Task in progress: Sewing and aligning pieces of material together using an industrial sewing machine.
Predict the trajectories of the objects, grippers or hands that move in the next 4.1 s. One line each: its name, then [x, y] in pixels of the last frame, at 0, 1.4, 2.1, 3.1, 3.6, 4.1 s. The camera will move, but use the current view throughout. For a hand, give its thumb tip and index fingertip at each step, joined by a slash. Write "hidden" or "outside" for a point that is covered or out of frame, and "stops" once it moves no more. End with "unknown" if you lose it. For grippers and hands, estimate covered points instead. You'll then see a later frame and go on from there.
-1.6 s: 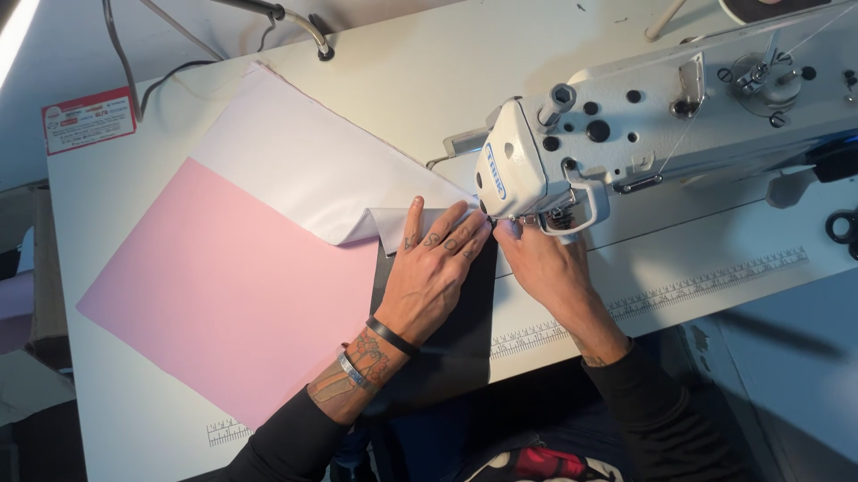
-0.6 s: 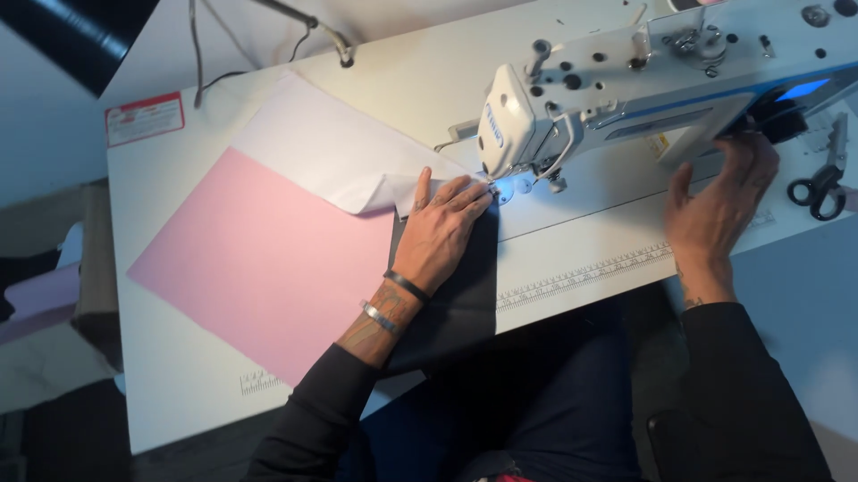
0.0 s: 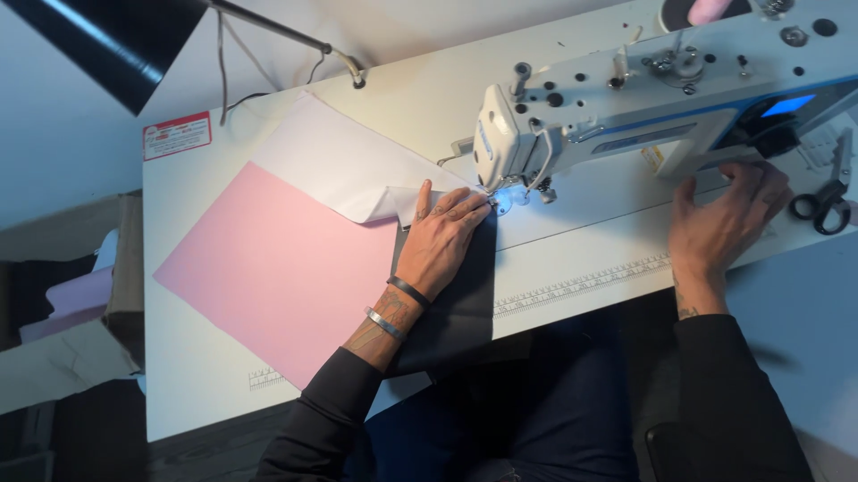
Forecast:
grey sewing machine reverse lever: [712, 181] [720, 197] [726, 194] [717, 202] stops
right hand: [698, 201]/[723, 188] [706, 204]/[708, 203] [709, 205]/[725, 198] [702, 208]/[707, 204] [701, 200]/[709, 209] [703, 206]/[722, 195]

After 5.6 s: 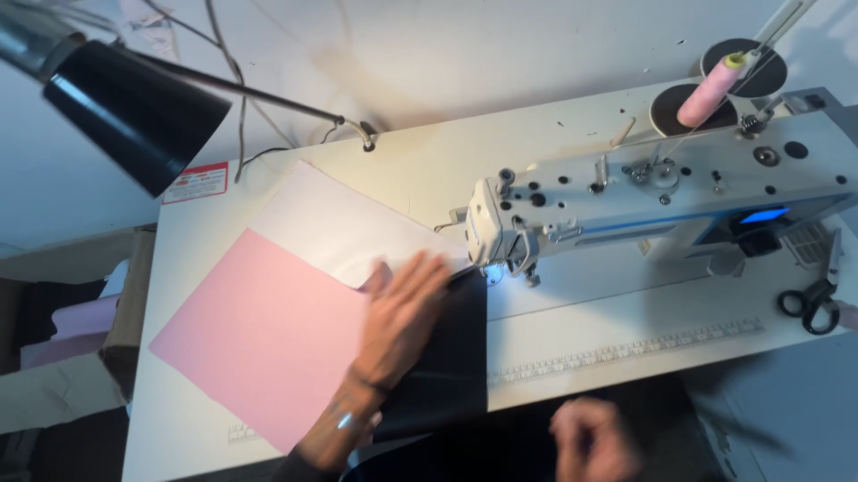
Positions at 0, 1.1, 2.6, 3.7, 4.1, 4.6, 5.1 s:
pink and white fabric panel: [282, 295] [312, 375] [290, 333] [330, 359] [338, 360] [375, 379] [367, 372]
black and white leather strip: [445, 361] [553, 392] [397, 397] [426, 404] [457, 424] [473, 425] [481, 426]
left hand: [439, 298]/[445, 269] [449, 393]/[447, 368] [447, 365]/[455, 345] [510, 324]/[501, 293] [508, 334]/[497, 302] [522, 326]/[514, 309] [528, 318]/[508, 285]
right hand: [567, 411]/[568, 413] [629, 374]/[605, 346] [429, 443]/[414, 466] [461, 479]/outside outside outside [527, 480]/outside

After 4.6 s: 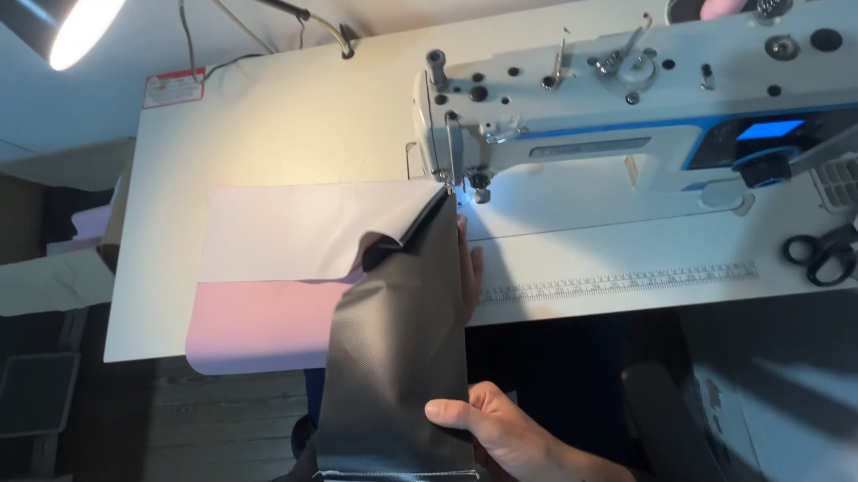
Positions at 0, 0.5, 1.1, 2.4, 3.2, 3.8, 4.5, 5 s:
black and white leather strip: [399, 341] [408, 343] [411, 345] [417, 347] [424, 343] [431, 327] [436, 324] [427, 328]
left hand: [472, 253]/[457, 229] [488, 249]/[465, 210] [488, 253]/[456, 218] [436, 307]/[448, 265] [438, 297]/[447, 259] [422, 235]/[430, 192] [430, 235]/[434, 192] [442, 240]/[451, 222]
right hand: [436, 406]/[419, 435] [443, 400]/[431, 438] [454, 399]/[437, 435] [436, 411]/[481, 429] [453, 390]/[453, 392] [469, 390]/[489, 405] [487, 403]/[501, 410] [463, 396]/[466, 404]

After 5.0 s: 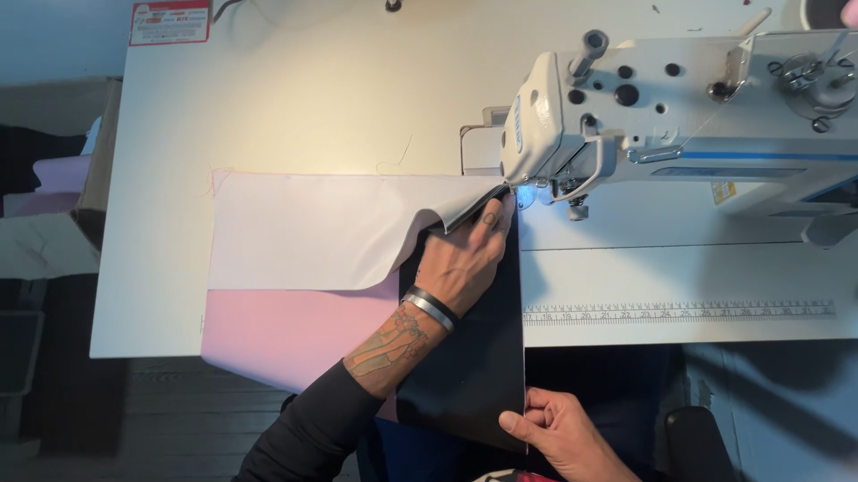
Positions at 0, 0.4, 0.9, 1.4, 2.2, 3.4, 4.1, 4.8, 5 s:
pink and white fabric panel: [342, 288] [340, 288] [344, 295] [341, 296] [327, 317] [323, 299] [333, 289] [323, 267] [321, 265]
black and white leather strip: [466, 341] [467, 344] [476, 336] [473, 334] [480, 353] [485, 338] [489, 325] [474, 303] [474, 300]
left hand: [487, 246]/[498, 227] [483, 241]/[500, 200] [486, 237]/[505, 196] [487, 241]/[501, 209] [485, 240]/[501, 217] [493, 219]/[502, 201] [485, 190]/[493, 181] [482, 170]/[494, 163] [481, 169]/[499, 158]
right hand: [504, 416]/[504, 421] [504, 415]/[510, 424] [520, 401]/[519, 418] [515, 359]/[504, 375] [521, 381]/[509, 385] [528, 370]/[515, 363] [532, 363]/[514, 359] [522, 364]/[506, 363] [523, 366]/[509, 364]

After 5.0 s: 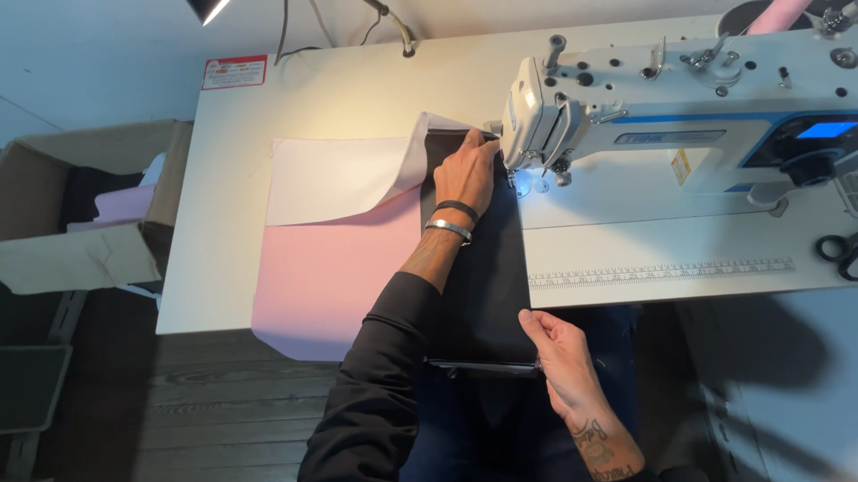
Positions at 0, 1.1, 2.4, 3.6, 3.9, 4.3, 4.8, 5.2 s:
pink and white fabric panel: [355, 234] [373, 222] [359, 230] [345, 206] [337, 216] [345, 201] [359, 178] [367, 164]
black and white leather strip: [483, 261] [487, 264] [481, 266] [477, 243] [477, 243] [480, 232] [477, 220] [483, 210]
left hand: [486, 154]/[499, 147] [501, 200]/[516, 186] [464, 168]/[485, 136] [502, 138]/[514, 125] [482, 113]/[485, 96] [469, 110]/[490, 79] [489, 101]/[502, 78] [497, 89]/[507, 76]
right hand: [526, 313]/[514, 319] [525, 315]/[515, 331] [541, 339]/[536, 345] [531, 315]/[520, 332] [543, 309]/[531, 325] [545, 295]/[533, 316] [533, 296]/[526, 325] [533, 305]/[530, 325]

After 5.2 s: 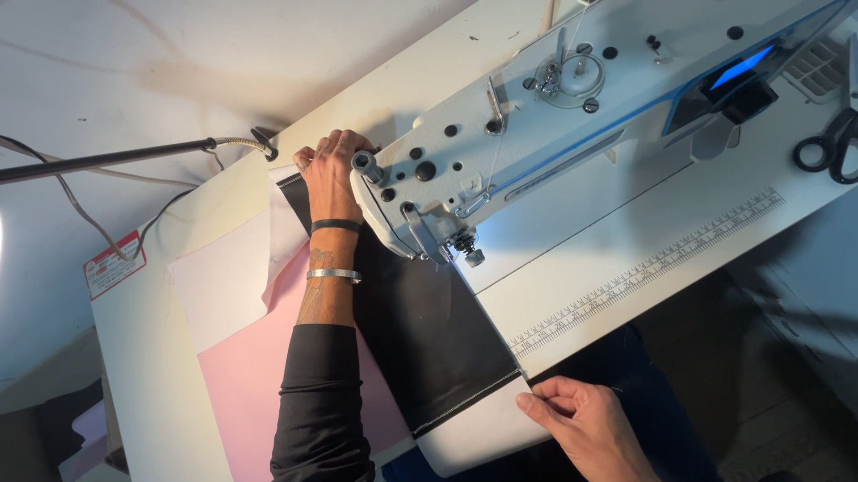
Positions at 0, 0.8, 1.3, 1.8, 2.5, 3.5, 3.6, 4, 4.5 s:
pink and white fabric panel: [265, 335] [256, 327] [256, 320] [254, 308] [250, 306] [246, 298] stops
black and white leather strip: [416, 315] [415, 306] [410, 312] [403, 313] [395, 307] [386, 307] [386, 308] [383, 305] [381, 283]
left hand: [367, 168]/[370, 151] [368, 149]/[352, 141] [372, 148]/[356, 141] [369, 140]/[353, 131] [355, 130]/[338, 127] [351, 123]/[335, 122] [350, 122]/[336, 122] [349, 117]/[334, 118] [328, 289]/[293, 242]
right hand: [517, 394]/[527, 411] [505, 405]/[515, 424] [507, 416]/[511, 424] [504, 401]/[514, 419] [521, 419]/[535, 432] [528, 420]/[539, 429] [528, 418]/[539, 433] [534, 403]/[551, 430] [521, 415]/[540, 429]

